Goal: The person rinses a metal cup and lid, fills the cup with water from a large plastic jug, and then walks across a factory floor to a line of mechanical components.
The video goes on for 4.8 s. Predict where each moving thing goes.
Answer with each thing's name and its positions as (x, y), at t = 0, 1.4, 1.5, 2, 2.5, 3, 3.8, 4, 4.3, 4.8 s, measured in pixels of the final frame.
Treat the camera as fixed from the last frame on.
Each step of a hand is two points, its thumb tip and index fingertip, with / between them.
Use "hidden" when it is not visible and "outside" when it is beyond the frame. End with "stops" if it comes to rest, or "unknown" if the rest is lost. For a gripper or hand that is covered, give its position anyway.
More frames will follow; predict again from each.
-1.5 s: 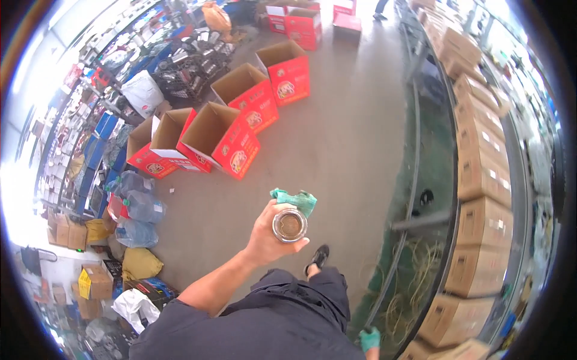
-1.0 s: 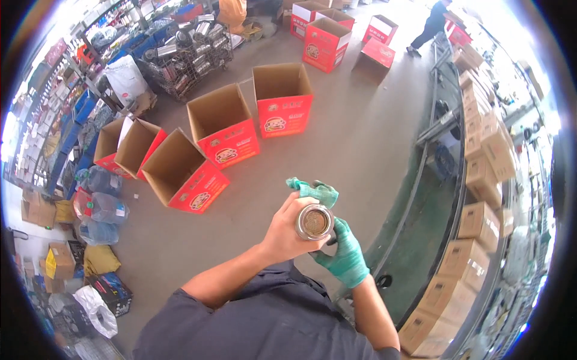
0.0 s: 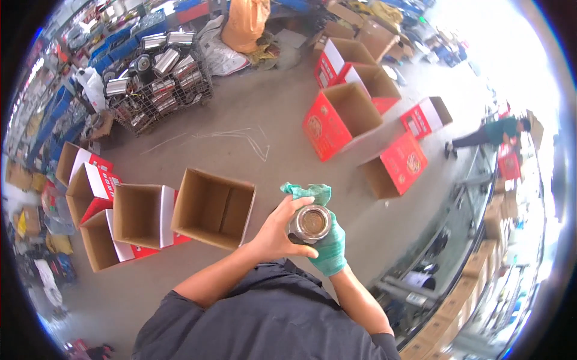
clear glass tea jar: (310, 224) outside outside outside outside hidden hidden hidden hidden hidden
loose green work glove: (307, 193) (226, 86) (228, 85) (279, 64) (280, 75) (304, 92) (395, 158) (391, 199) (365, 313) (326, 350)
left hand: (315, 253)/(313, 200) (226, 89)/(222, 90) (228, 86)/(225, 88) (272, 64)/(271, 66) (281, 75)/(279, 76) (314, 91)/(315, 95) (397, 162)/(393, 163) (403, 205)/(398, 206) (368, 321)/(363, 324) outside
right hand: (297, 233)/(311, 207) outside outside outside outside (271, 44)/(268, 46) (225, 172)/(222, 175) (238, 213)/(234, 218) (245, 186)/(244, 185) (203, 268)/(203, 265)

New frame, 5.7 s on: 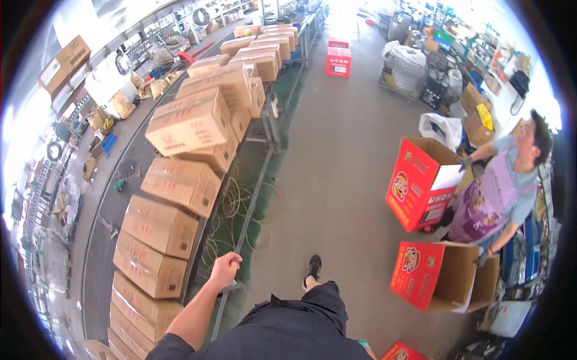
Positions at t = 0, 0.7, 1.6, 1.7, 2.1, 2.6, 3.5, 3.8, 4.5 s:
loose green work glove: (232, 283) hidden (247, 63) (248, 61) (251, 61) (252, 60) hidden hidden hidden
brown electric kettle with black hinged lid: hidden (284, 20) (284, 20) (284, 20) (284, 20) (285, 21) (322, 23) (353, 58) (435, 133)
left hand: (234, 262)/(240, 259) (307, 86)/(308, 83) (271, 62)/(265, 59) (272, 62)/(265, 60) (269, 66)/(262, 65) (267, 65)/(263, 68) (263, 68)/(261, 62) (285, 59)/(283, 59) (431, 126)/(436, 127)
right hand: (352, 340)/(349, 340) (365, 174)/(364, 174) (320, 39)/(321, 40) (313, 33)/(315, 34) (295, 29)/(300, 28) (291, 29)/(291, 29) (323, 39)/(325, 40) (343, 73)/(345, 78) (413, 143)/(415, 149)

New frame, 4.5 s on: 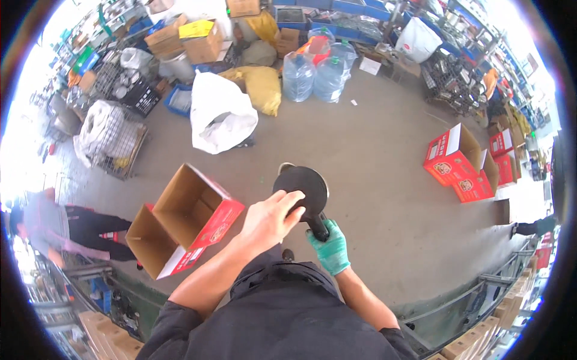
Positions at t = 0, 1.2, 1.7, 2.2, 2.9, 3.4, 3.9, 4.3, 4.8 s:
loose green work glove: hidden (370, 75) (298, 80) hidden hidden hidden (335, 117) (346, 128) (341, 130)
brown electric kettle with black hinged lid: (301, 191) (389, 77) (377, 96) (358, 107) (362, 109) (351, 120) (352, 123) (354, 128) (354, 122)
left hand: (300, 209)/(300, 195) (390, 88)/(395, 78) (303, 72)/(298, 68) (303, 79)/(302, 73) (298, 73)/(295, 69) (317, 80)/(316, 78) (350, 123)/(352, 121) (354, 133)/(355, 128) (354, 137)/(355, 133)
right hand: (309, 232)/(317, 227) (388, 100)/(384, 97) (373, 103)/(376, 104) (352, 103)/(355, 105) (355, 111)/(358, 112) (345, 131)/(348, 132) (346, 141)/(350, 140) (351, 143)/(353, 147) (362, 123)/(366, 129)

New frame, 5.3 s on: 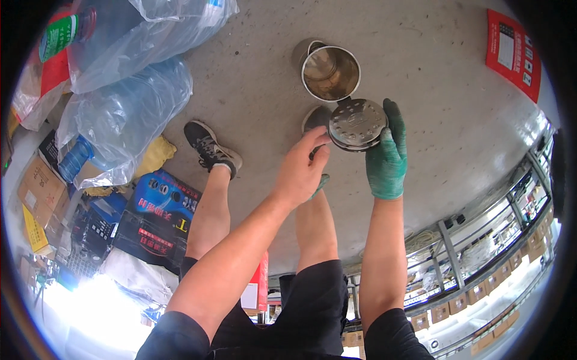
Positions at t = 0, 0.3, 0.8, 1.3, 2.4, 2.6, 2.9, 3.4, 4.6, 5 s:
loose green work glove: (320, 184) (326, 182) (327, 175) hidden hidden hidden hidden (249, 187) (144, 214) (141, 198)
left hand: (325, 147)/(322, 131) (329, 150)/(329, 136) (327, 147)/(328, 129) (326, 148)/(323, 126) (329, 151)/(331, 133) (326, 149)/(328, 131) (328, 150)/(330, 133) (245, 172)/(246, 160) (126, 191)/(117, 183) (95, 184)/(89, 168)
right hand: (390, 129)/(391, 104) (390, 134)/(388, 108) (392, 128)/(389, 105) (387, 122)/(387, 99) (390, 114)/(387, 94) (390, 111)/(386, 92) (382, 107)/(385, 90) (394, 116)/(391, 94) (254, 139)/(252, 119) (107, 159)/(91, 139)

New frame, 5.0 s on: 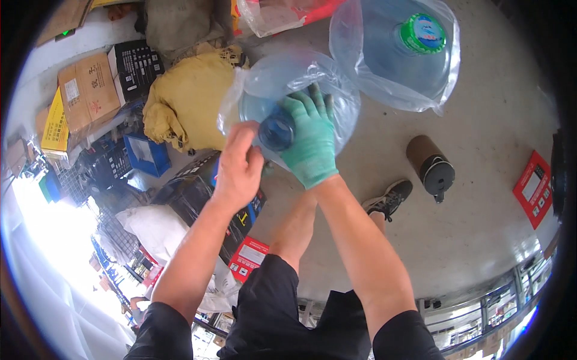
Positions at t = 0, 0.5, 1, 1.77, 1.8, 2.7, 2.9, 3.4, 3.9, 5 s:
loose green work glove: (255, 182) (247, 162) (359, 163) (393, 131) (392, 129) (416, 132) (417, 128) (416, 123) (421, 123) (439, 127)
uncapped blue water jug in plastic wrap: (290, 106) (351, 164) (364, 168) (356, 145) (354, 143) (341, 152) (337, 161) (325, 180) (318, 175) (331, 186)
left hand: (249, 149)/(257, 129) (253, 132)/(251, 130) (376, 212)/(396, 188) (400, 183)/(414, 170) (400, 181)/(412, 168) (407, 181)/(406, 164) (406, 179)/(404, 162) (407, 178)/(402, 157) (404, 178)/(399, 155) (412, 186)/(406, 162)
right hand: (280, 135)/(285, 106) (379, 200)/(401, 175) (391, 196)/(409, 181) (430, 177)/(442, 181) (429, 176)/(441, 181) (425, 197)/(432, 182) stops

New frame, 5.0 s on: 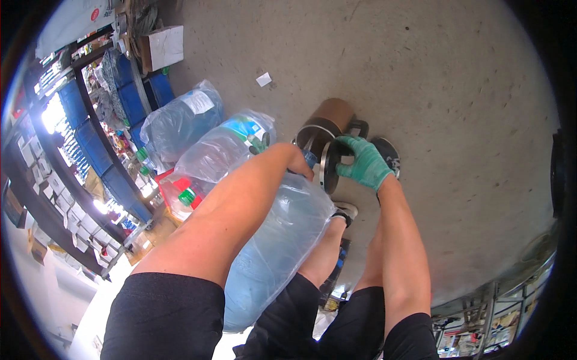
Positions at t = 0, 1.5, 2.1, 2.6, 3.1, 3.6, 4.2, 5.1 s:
loose green work glove: (259, 144) (258, 139) (256, 139) (260, 135) hidden hidden (243, 174) hidden
brown electric kettle with black hinged lid: (325, 132) (330, 131) (328, 130) (327, 129) (328, 131) (329, 131) (315, 136) (341, 124)
uncapped blue water jug in plastic wrap: (266, 238) (262, 240) (259, 242) (258, 245) (257, 244) (261, 243) (261, 220) (237, 230)
left hand: (310, 184)/(297, 172) (307, 185)/(298, 177) (305, 186)/(295, 176) (309, 185)/(298, 173) (305, 181)/(293, 171) (310, 184)/(298, 172) (290, 200)/(277, 187) (238, 240)/(226, 237)
right hand: (340, 168)/(340, 140) (338, 165)/(337, 139) (337, 166)/(336, 140) (337, 169)/(337, 140) (335, 169)/(335, 140) (339, 168)/(339, 140) (347, 165)/(346, 138) (355, 126)/(366, 101)

